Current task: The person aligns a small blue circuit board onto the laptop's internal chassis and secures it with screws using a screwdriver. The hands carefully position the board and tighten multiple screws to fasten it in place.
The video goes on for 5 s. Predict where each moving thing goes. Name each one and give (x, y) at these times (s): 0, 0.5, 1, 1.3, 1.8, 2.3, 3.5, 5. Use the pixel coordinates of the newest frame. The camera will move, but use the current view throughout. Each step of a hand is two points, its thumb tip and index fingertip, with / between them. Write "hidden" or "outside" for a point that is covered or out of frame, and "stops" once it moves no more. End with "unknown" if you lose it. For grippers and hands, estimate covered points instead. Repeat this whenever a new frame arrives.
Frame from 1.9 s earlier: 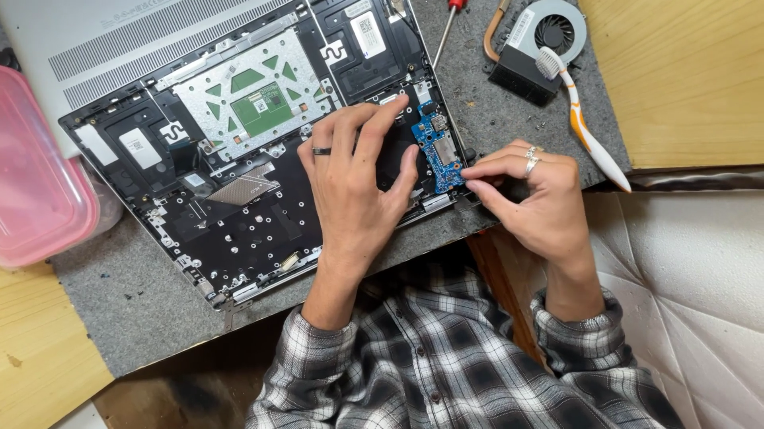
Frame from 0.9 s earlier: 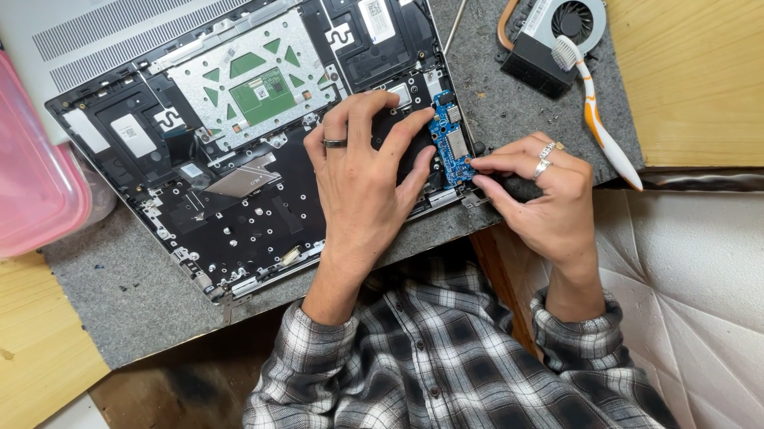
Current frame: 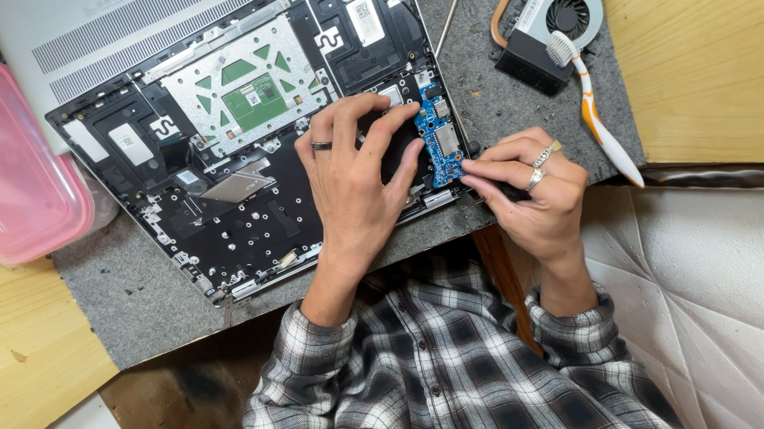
small blue circuit board: (441, 137) (442, 128) (446, 130) (441, 105) (437, 92) stops
left hand: (419, 135)/(411, 108) (422, 138)/(413, 98) (428, 145)/(419, 100) (410, 138)/(387, 73) (414, 126)/(391, 68) (417, 117)/(393, 61) (407, 116)/(391, 65) (430, 111)/(403, 62)
right hand: (459, 168)/(464, 165) (460, 162)/(466, 157) (468, 166)/(475, 162) (467, 139)/(471, 134) (458, 129)/(463, 121) (458, 131)/(457, 123) (453, 135)/(457, 126) (451, 135)/(457, 122)

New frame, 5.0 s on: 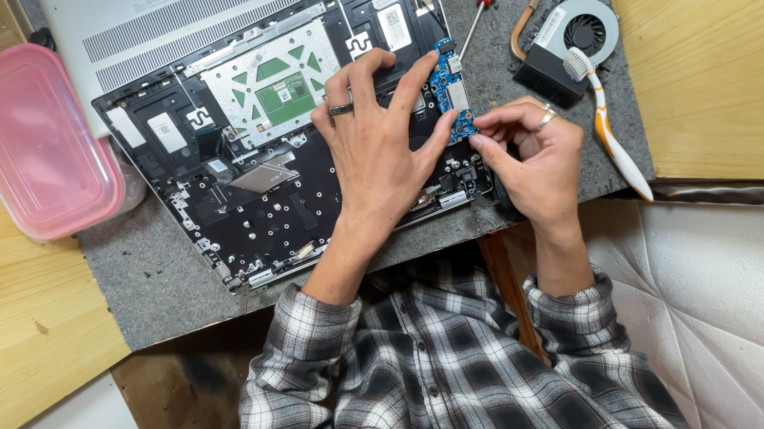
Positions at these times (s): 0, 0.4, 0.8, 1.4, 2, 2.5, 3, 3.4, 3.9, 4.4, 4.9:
left hand: (452, 109)/(430, 60) (452, 114)/(421, 48) (452, 118)/(425, 78) (453, 122)/(432, 67) (453, 114)/(431, 60) (453, 111)/(431, 62) (451, 108)/(431, 58) (456, 108)/(428, 61) stops
right hand: (470, 134)/(476, 122) (471, 135)/(477, 123) (474, 134)/(478, 125) (476, 132)/(478, 122) (470, 134)/(477, 121) (472, 138)/(486, 118) (474, 134)/(474, 111) (469, 136)/(477, 103) (469, 133)/(476, 107) stops

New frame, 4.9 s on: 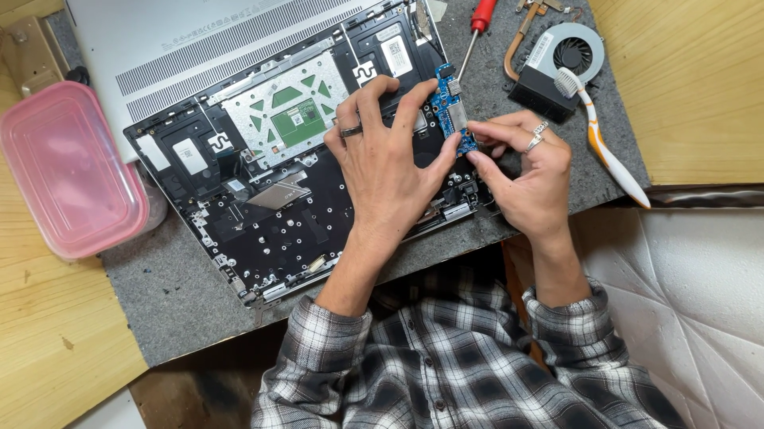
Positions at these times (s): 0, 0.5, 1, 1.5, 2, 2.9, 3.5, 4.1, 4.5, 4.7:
small blue circuit board: (454, 112) (453, 123) (458, 128) (459, 136) stops
left hand: (456, 134)/(430, 88) (458, 143)/(427, 105) (459, 145)/(436, 107) (459, 154)/(438, 111) (451, 148)/(428, 119) (455, 151)/(434, 113) (462, 183)/(432, 116) (464, 171)/(423, 119) (459, 164)/(431, 116) (455, 159)/(432, 117)
right hand: (468, 149)/(469, 123) (470, 158)/(474, 133) (471, 162)/(476, 142) (472, 160)/(479, 149) (472, 152)/(478, 148) (469, 149)/(472, 138) (472, 155)/(473, 142) (471, 160)/(470, 147) (472, 160)/(474, 138) (470, 159)/(471, 138)

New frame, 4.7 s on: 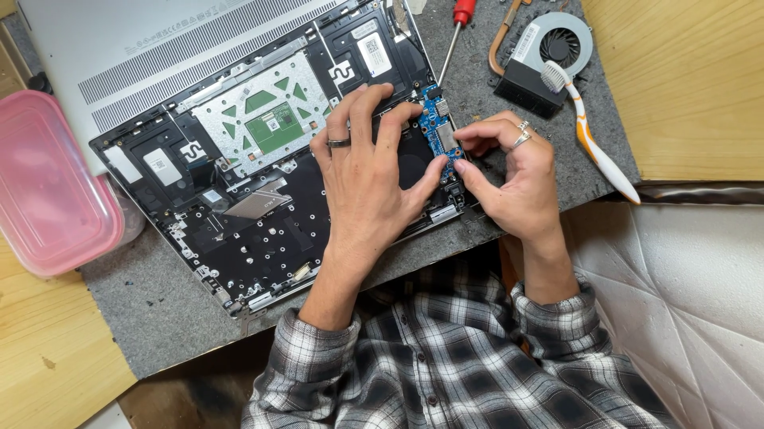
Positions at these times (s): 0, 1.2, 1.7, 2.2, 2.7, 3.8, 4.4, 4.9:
small blue circuit board: (441, 132) (441, 137) (443, 137) (442, 141) (457, 117) (444, 115) (447, 117) (441, 119)
left hand: (441, 158)/(415, 115) (434, 144)/(420, 114) (443, 154)/(423, 114) (460, 174)/(431, 111) (443, 157)/(423, 97) (455, 157)/(424, 78) (456, 160)/(430, 82) (430, 131)/(430, 82)
right hand: (457, 158)/(457, 136) (453, 150)/(454, 131) (456, 154)/(456, 129) (470, 147)/(454, 125) (458, 161)/(460, 105) (460, 161)/(453, 108) (469, 155)/(451, 114) (450, 135)/(446, 111)

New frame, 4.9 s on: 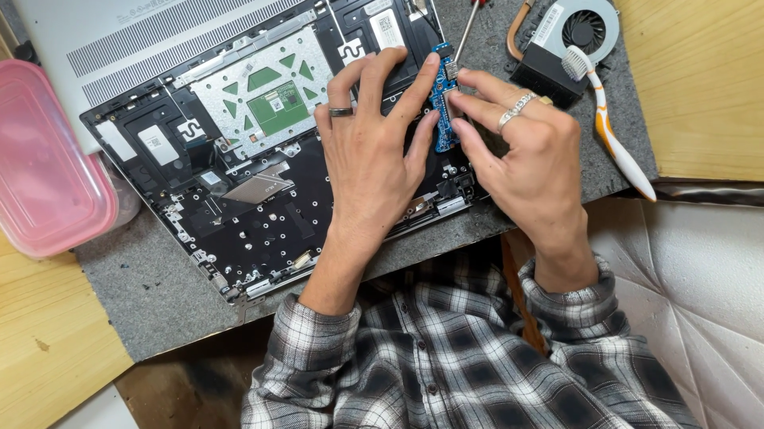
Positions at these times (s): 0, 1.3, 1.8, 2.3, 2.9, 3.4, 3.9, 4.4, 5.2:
small blue circuit board: (445, 99) (448, 99) (444, 96) (461, 87) (503, 118) (460, 103) (479, 102) (455, 114) (447, 121)
left hand: (433, 112)/(435, 57) (432, 112)/(426, 60) (433, 120)/(423, 57) (401, 108)/(409, 59) (420, 107)/(424, 70) (451, 132)/(442, 118) (460, 140)/(452, 127) (419, 114)/(427, 110) (427, 122)/(417, 92)
right hand: (455, 116)/(451, 90) (523, 33)/(518, 49) (447, 110)/(449, 68) (473, 89)/(482, 73) (525, 114)/(539, 107) (478, 63)/outside (493, 97)/(496, 89) (464, 96)/(469, 85) (458, 104)/(458, 96)

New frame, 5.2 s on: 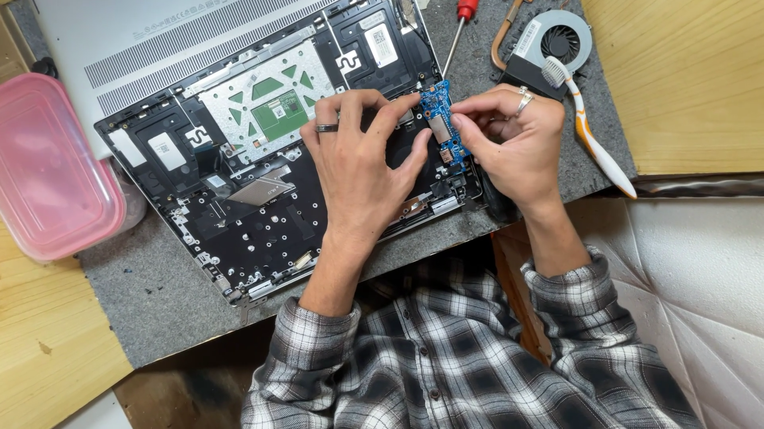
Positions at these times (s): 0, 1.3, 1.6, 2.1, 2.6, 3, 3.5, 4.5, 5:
left hand: (424, 128)/(415, 100) (441, 149)/(425, 102) (442, 142)/(430, 106) (442, 146)/(429, 109) (442, 142)/(430, 111) (440, 144)/(433, 112) (444, 156)/(437, 124) (445, 164)/(435, 131) (450, 163)/(443, 124)
right hand: (452, 111)/(452, 104) (454, 123)/(454, 121) (460, 114)/(457, 114) (449, 124)/(451, 121) (448, 122)/(450, 119) (449, 124)/(451, 121) (445, 125)/(449, 120) (483, 106)/(483, 106) (485, 104)/(483, 104)

